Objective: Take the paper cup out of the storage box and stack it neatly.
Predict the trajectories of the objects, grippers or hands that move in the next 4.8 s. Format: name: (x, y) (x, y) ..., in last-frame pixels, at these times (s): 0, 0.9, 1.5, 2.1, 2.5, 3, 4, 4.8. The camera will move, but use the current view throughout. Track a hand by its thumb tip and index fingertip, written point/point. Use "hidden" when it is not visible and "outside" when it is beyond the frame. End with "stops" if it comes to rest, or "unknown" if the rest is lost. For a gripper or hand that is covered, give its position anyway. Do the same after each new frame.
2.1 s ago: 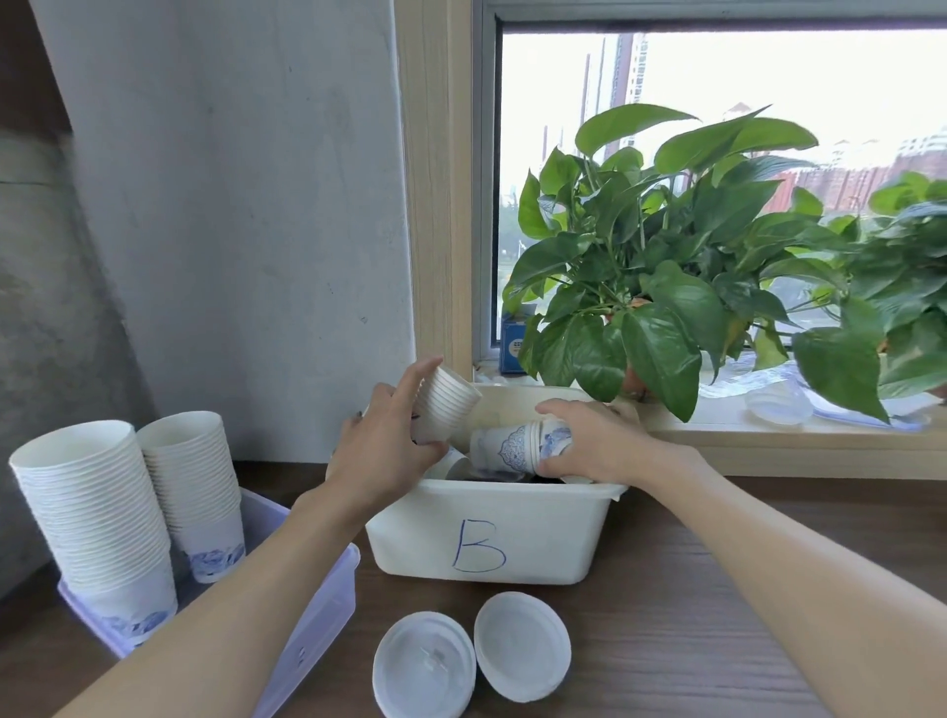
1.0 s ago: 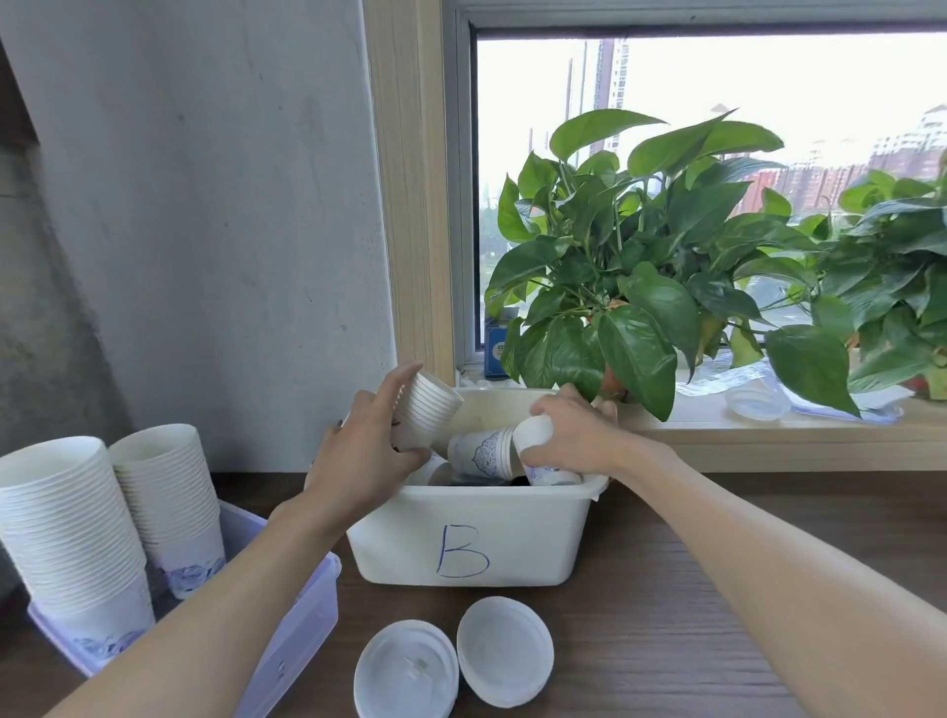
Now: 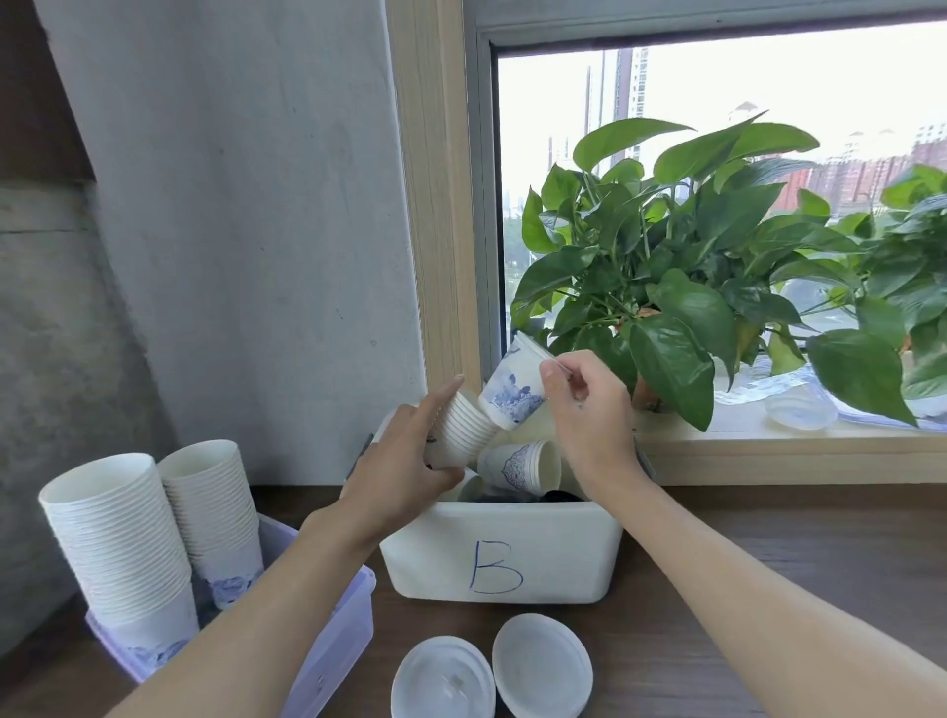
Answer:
stack of white paper cups with blue print: (454, 435) (458, 427) (458, 427) (463, 426) (473, 428) (464, 415) (271, 422) (228, 570)
white paper cup with blue print: (516, 382) (480, 397) hidden hidden hidden hidden hidden hidden
nested paper cups with blue print: (519, 468) (519, 468) (515, 467) (546, 372) (508, 379) (485, 375) hidden hidden
left hand: (460, 468)/(462, 374) (464, 464)/(462, 370) (463, 461)/(456, 367) (464, 459)/(460, 366) (474, 464)/(476, 368) (466, 457)/(456, 354) (303, 484)/(241, 393) outside/(208, 662)
right hand: (547, 363)/(545, 378) (502, 397)/(486, 402) (538, 439)/(529, 443) (567, 381)/(564, 346) (530, 389)/(515, 365) (513, 403)/(501, 379) (253, 457)/(298, 349) (214, 591)/(253, 501)

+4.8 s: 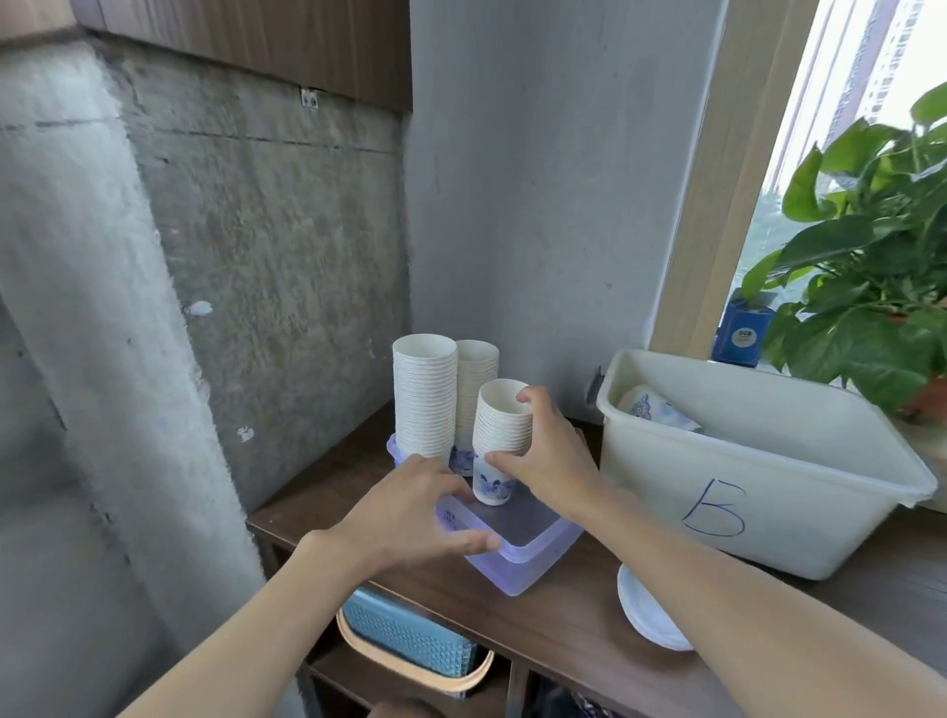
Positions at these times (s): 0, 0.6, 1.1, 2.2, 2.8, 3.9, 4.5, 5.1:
stack of white paper cups with blue print: (500, 441) (513, 437) (522, 410) stops
short stack of patterned paper cups: (658, 410) (658, 410) (658, 410) (686, 342) (690, 345) (517, 385) hidden hidden
purple plastic tray: (503, 530) (503, 530) (503, 530) (503, 530) (503, 530) (503, 530) (503, 530) (486, 471)
left hand: (501, 540)/(474, 504) (510, 529)/(476, 496) (643, 414)/(616, 420) (713, 343)/(683, 328) (717, 366)/(687, 322) (530, 415)/(499, 372) (581, 477)/(504, 374) (575, 486)/(524, 389)
right hand: (486, 453)/(516, 395) (507, 460)/(546, 368) (653, 392)/(669, 335) (695, 373)/(711, 331) (704, 359)/(710, 342) (526, 362)/(536, 355) (522, 381)/(529, 362) (579, 405)/(586, 359)

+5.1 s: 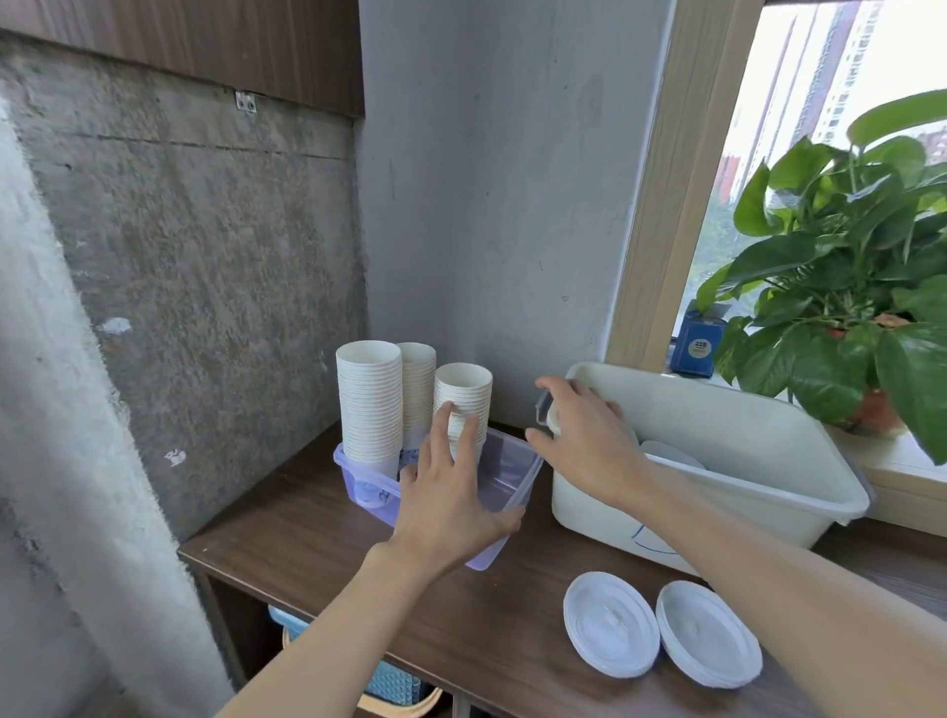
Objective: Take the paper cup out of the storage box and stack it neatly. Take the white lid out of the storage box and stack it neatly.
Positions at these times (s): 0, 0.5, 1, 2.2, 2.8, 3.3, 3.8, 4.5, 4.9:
purple plastic tray: (440, 489) (441, 447) stops
stack of white plastic lids: (611, 623) (611, 623) (611, 623) (651, 619) (665, 617) (681, 655) (672, 645) (666, 635) (679, 648)
left hand: (524, 507)/(473, 407) (534, 450)/(493, 383) (532, 458)/(506, 414) (695, 704)/(658, 561) (693, 625)/(674, 580) (690, 646)/(693, 625) (680, 634)/(682, 599) (682, 623)/(679, 598) (702, 643)/(682, 616)
right hand: (527, 423)/(535, 375) (572, 438)/(575, 392) (584, 440)/(578, 401) (658, 680)/(642, 611) (689, 619)/(694, 575) (697, 631)/(708, 638) (685, 629)/(684, 601) (674, 637)/(682, 587) (697, 625)/(695, 610)

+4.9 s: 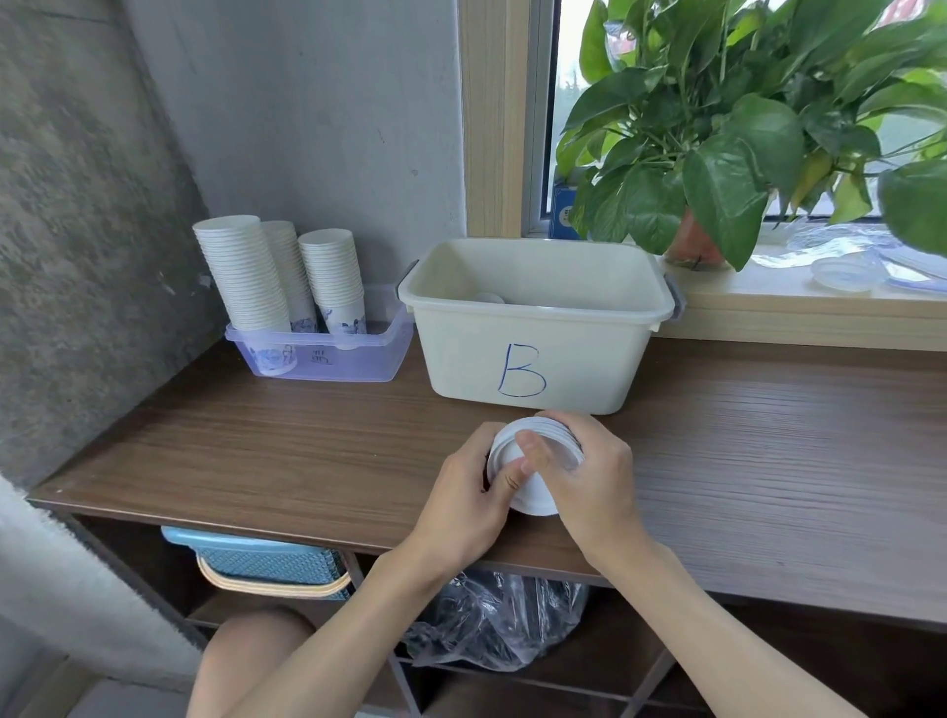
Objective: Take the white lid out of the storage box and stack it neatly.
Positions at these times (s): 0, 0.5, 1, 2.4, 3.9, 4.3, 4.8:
stack of white plastic lids: (534, 465) (539, 454) (532, 468) (538, 472) (527, 446) (528, 454) (501, 420)
left hand: (534, 448)/(530, 437) (536, 450)/(524, 435) (542, 451)/(535, 436) (539, 450)/(538, 447) (527, 447)/(493, 380) (519, 446)/(521, 406) (500, 414)/(498, 394)
right hand: (524, 432)/(531, 425) (533, 424)/(541, 425) (519, 433)/(530, 426) (515, 447)/(530, 443) (518, 426)/(540, 405) (523, 420)/(525, 414) (558, 380)/(553, 379)

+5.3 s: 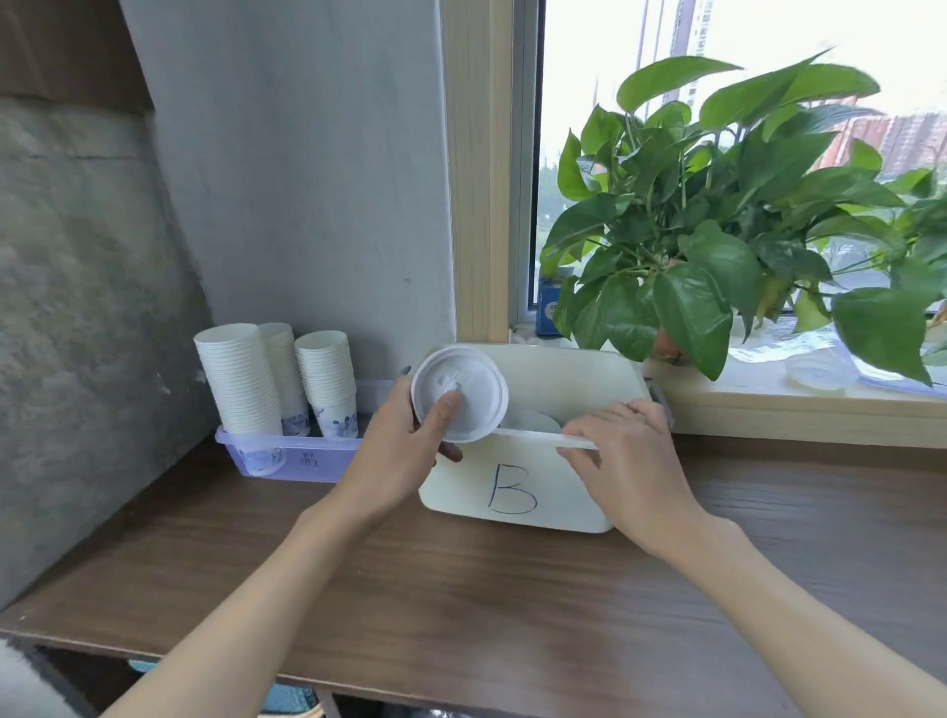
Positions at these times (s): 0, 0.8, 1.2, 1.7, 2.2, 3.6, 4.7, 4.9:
stack of white plastic lids: (459, 394) (431, 374) (405, 373) (410, 374) (449, 389) (536, 618) (539, 627) (533, 632)
white storage box marked B: (530, 441) (522, 465) stops
white plastic lid: hidden (464, 436) (442, 437) (447, 441) (495, 355) hidden hidden hidden
left hand: (453, 389)/(449, 391) (423, 369)/(420, 397) (400, 369)/(400, 372) (406, 368)/(401, 374) (441, 381)/(458, 382) (538, 615)/(526, 550) (531, 604)/(531, 552) (531, 604)/(540, 565)
right hand: (566, 449)/(568, 455) (467, 413)/(478, 406) (428, 445)/(452, 448) (465, 424)/(460, 418) (532, 348)/(523, 330) (516, 619)/(531, 555) (520, 601)/(533, 564) (521, 603)/(532, 572)

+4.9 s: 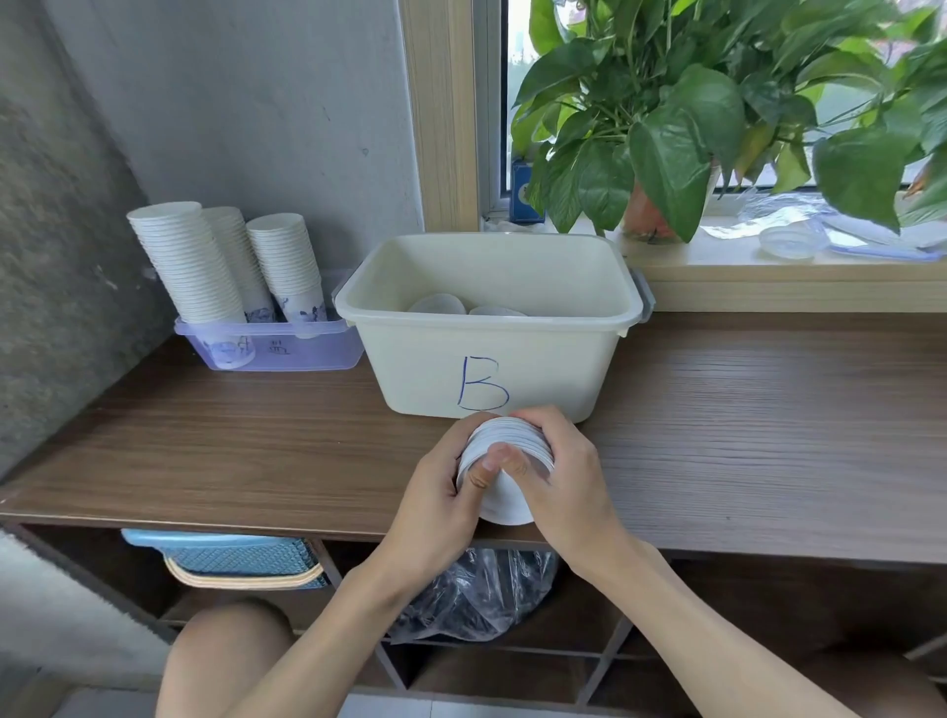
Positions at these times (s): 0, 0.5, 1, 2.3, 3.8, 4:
stack of white plastic lids: (505, 469) (496, 460) (499, 457) (509, 462) (516, 446) (515, 443)
right hand: (492, 443)/(504, 423) (473, 457)/(492, 420) (492, 424)/(500, 402) (485, 439)/(503, 412) (482, 443)/(506, 396) (481, 440)/(506, 396)

